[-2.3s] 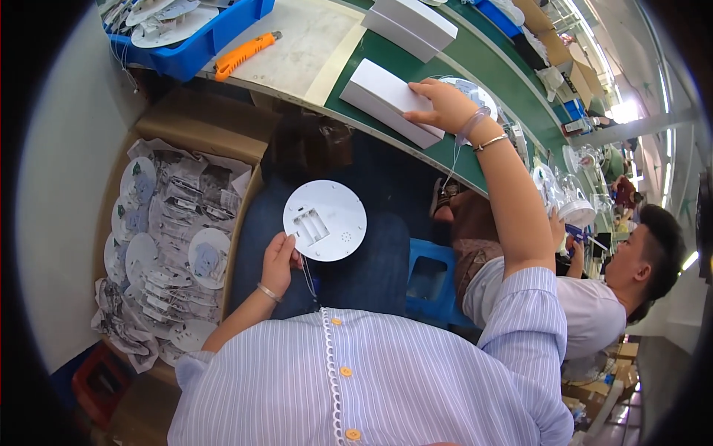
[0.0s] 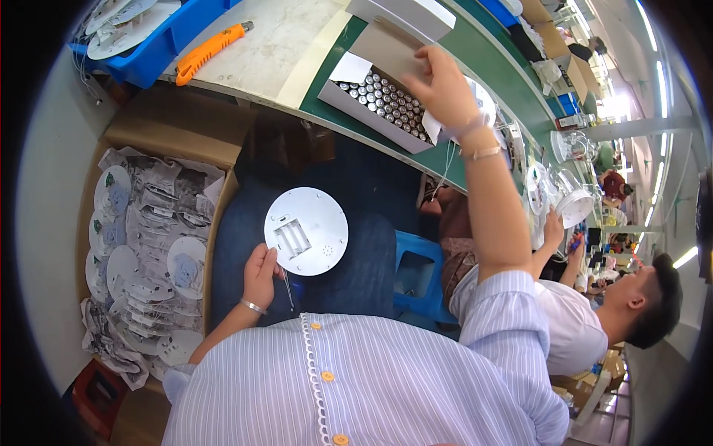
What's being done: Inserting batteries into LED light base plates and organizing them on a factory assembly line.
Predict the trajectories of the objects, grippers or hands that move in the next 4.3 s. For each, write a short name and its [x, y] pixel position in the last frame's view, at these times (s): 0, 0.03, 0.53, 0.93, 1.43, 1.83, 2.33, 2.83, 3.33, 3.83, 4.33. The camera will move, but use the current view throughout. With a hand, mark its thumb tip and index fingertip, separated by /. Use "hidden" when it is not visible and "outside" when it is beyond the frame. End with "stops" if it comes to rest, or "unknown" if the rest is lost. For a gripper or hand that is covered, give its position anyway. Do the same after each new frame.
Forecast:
white cardboard battery box: [381, 98] [384, 97] [393, 100] [390, 99] [394, 113] stops
round white LED base plate: [305, 231] [307, 231] [308, 232] [315, 215] [352, 247] [321, 231] [298, 230] [346, 192] [356, 211] [354, 213] [345, 211]
gold and blue battery: hidden hidden hidden hidden hidden hidden [423, 112] [435, 168] [376, 225] [364, 225] [351, 225]
left hand: [275, 248]/[277, 260] [275, 248]/[277, 260] [276, 247]/[278, 259] [271, 237]/[278, 247] [287, 239]/[304, 213] [294, 236]/[300, 225] [278, 238]/[283, 226] [313, 196]/[328, 187] [320, 209]/[340, 201] [324, 218]/[337, 207] [325, 225]/[330, 203]
right hand: [411, 75]/[418, 60] [415, 84]/[421, 67] [444, 143]/[444, 139] [434, 143]/[452, 129] [400, 215]/[380, 210] [439, 124]/[443, 123] [423, 123]/[428, 117] [457, 169]/[452, 162] [385, 231]/[395, 206] [380, 224]/[393, 190] [364, 226]/[382, 188]

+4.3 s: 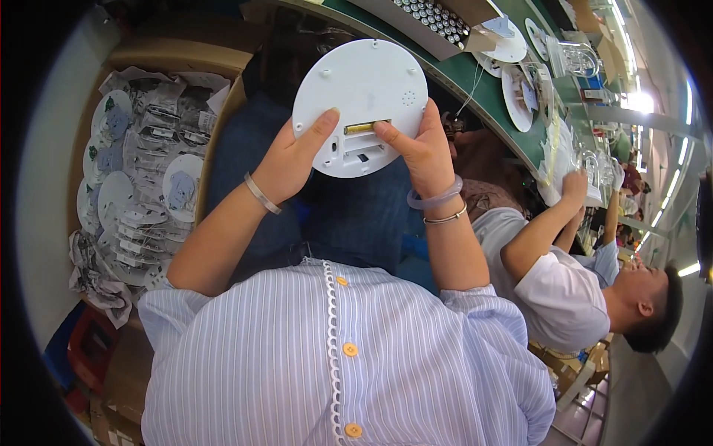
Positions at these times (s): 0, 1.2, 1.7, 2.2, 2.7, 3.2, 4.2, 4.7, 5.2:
round white LED base plate: [360, 108] [413, 127] [378, 124] [338, 129] [335, 124] [331, 118] [339, 127] [355, 118] [355, 117]
gold and blue battery: [365, 127] [417, 141] [389, 144] [348, 142] [346, 138] [344, 128] [350, 138] stops
gold and blue battery: hidden hidden hidden hidden [449, 36] [483, 68] [356, 152] stops
right hand: [380, 125]/[401, 93] [435, 140]/[441, 115] [413, 135]/[417, 96] [459, 46]/[463, 45] [446, 36]/[461, 37] [481, 62]/[479, 49] [390, 129]/[411, 99] [401, 138]/[386, 121] [396, 144]/[387, 124]

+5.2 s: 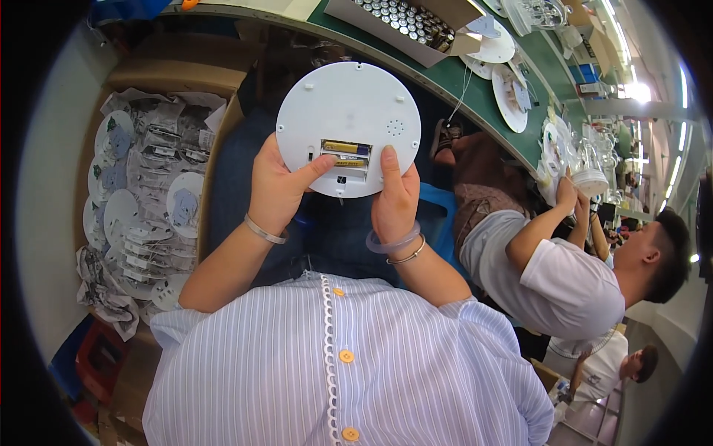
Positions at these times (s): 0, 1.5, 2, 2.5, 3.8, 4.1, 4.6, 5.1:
round white LED base plate: [348, 129] [353, 186] [337, 146] [325, 155] stops
gold and blue battery: [345, 147] [368, 189] [349, 142] [336, 150] [335, 145] [331, 147] stops
gold and blue battery: [349, 162] [382, 187] [361, 135] [345, 142] [344, 140] [341, 142] [342, 145] [344, 147]
gold and blue battery: hidden hidden hidden hidden [440, 39] [387, 113] [355, 141] [354, 145]
left hand: [331, 158]/[319, 137] [329, 168]/[334, 155] [317, 156]/[320, 140] [305, 161]/[312, 149] [303, 155]/[310, 144] [301, 157]/[308, 145] unknown
right hand: [389, 153]/[380, 134] [387, 129]/[373, 129] [367, 147]/[377, 132] [351, 152]/[363, 138] [449, 35]/[454, 36] [395, 116]/[393, 108] [354, 145]/[357, 135] [345, 129]/[352, 123]

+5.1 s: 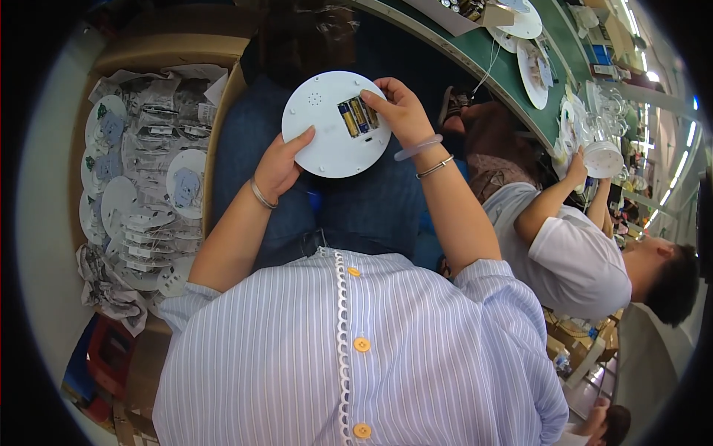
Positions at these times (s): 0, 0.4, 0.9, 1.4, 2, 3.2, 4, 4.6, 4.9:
round white LED base plate: [336, 124] [335, 127] [342, 127] [372, 157] [366, 197] [171, 395] [198, 390] [309, 149] [447, 131]
gold and blue battery: [348, 120] [346, 124] [358, 127] [385, 161] [335, 193] hidden hidden [304, 156] [432, 115]
gold and blue battery: [359, 116] [357, 118] [370, 122] [401, 155] [354, 191] hidden hidden [323, 138] [453, 100]
gold and blue battery: [370, 114] [366, 116] [382, 120] [416, 152] [371, 189] hidden hidden [342, 119] [472, 89]
left hand: [313, 127]/[320, 115] [308, 129]/[317, 116] [313, 135]/[321, 119] [328, 183]/[337, 151] [260, 175]/[306, 148] [98, 278]/[118, 207] [87, 326]/[118, 296] [204, 208]/[207, 152] [283, 221]/[301, 135]
right hand: [361, 96]/[367, 90] [360, 100]/[368, 91] [380, 103]/[380, 91] [418, 144]/[429, 128] [436, 249]/[388, 166] [450, 270]/[431, 253] [416, 279]/[411, 252] [435, 247]/[398, 228] [499, 199]/[480, 183]

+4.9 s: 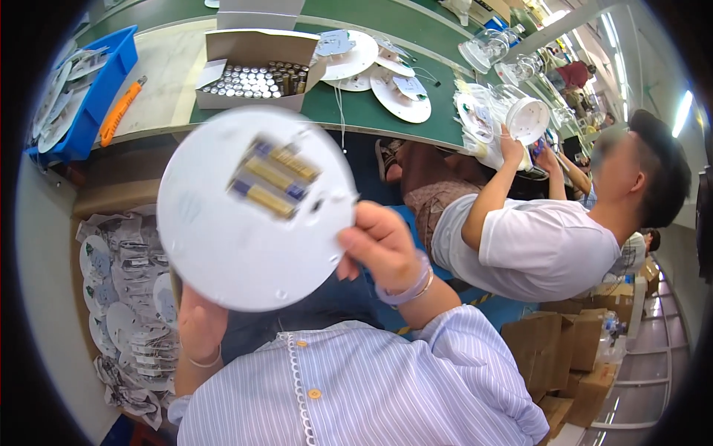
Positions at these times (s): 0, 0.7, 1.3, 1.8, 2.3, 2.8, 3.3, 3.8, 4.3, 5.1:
round white LED base plate: [256, 209] [414, 26] [350, 31] [320, 27] [320, 27] [320, 27] [320, 27] hidden hidden hidden
gold and blue battery: [264, 198] [422, 25] hidden hidden hidden hidden hidden hidden hidden hidden
gold and blue battery: [275, 178] [432, 23] hidden hidden hidden hidden hidden hidden hidden hidden
gold and blue battery: [286, 161] [442, 22] hidden hidden hidden hidden hidden hidden hidden hidden
round white LED base plate: [167, 298] [167, 298] [167, 298] [167, 298] [168, 299] [166, 303] [121, 266] [234, 207] [255, 234] [258, 226]
gold and blue battery: hidden hidden hidden hidden hidden [289, 79] [306, 79] hidden hidden [286, 224]
left hand: [199, 303]/[205, 245] [206, 251]/[198, 234] [208, 253]/[201, 238] [201, 253]/[194, 241] [186, 311]/[183, 295] [181, 329]/[173, 305] [125, 293]/[119, 291] [214, 226]/[208, 216] [216, 220]/[239, 209] [241, 235]/[242, 209]
right hand: [346, 233]/[327, 228] [438, 50]/[430, 59] [387, 43]/[386, 41] [335, 40]/[336, 33] [292, 89]/[285, 79] [288, 86]/[292, 73] [332, 72]/[317, 77] [311, 192]/[298, 190] [310, 251]/[293, 229] [296, 235]/[285, 214]

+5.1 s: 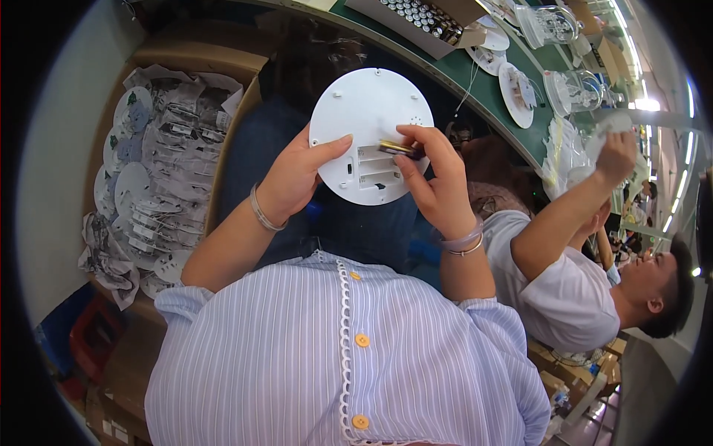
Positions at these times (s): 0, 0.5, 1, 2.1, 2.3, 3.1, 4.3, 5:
round white LED base plate: [371, 136] [368, 130] [356, 110] [338, 101] [335, 102] [335, 112] [354, 117] [352, 116]
gold and blue battery: [397, 148] [380, 143] [363, 129] [348, 112] [347, 113] [323, 123] [339, 127] [339, 131]
gold and blue battery: hidden hidden hidden [435, 32] [435, 39] [343, 137] [351, 143] [348, 143]
left hand: [348, 137]/[351, 114] [341, 134]/[345, 112] [331, 124]/[337, 102] [310, 108]/[316, 90] [310, 111]/[316, 92] [294, 120]/[301, 105] [317, 141]/[305, 103] [328, 149]/[317, 109]
right hand: [401, 162]/[402, 139] [406, 139]/[433, 103] [383, 121]/[400, 96] [432, 36]/[435, 25] [443, 42]/[444, 34] [357, 149]/[358, 144] [357, 137]/[382, 108] [350, 143]/[374, 117]

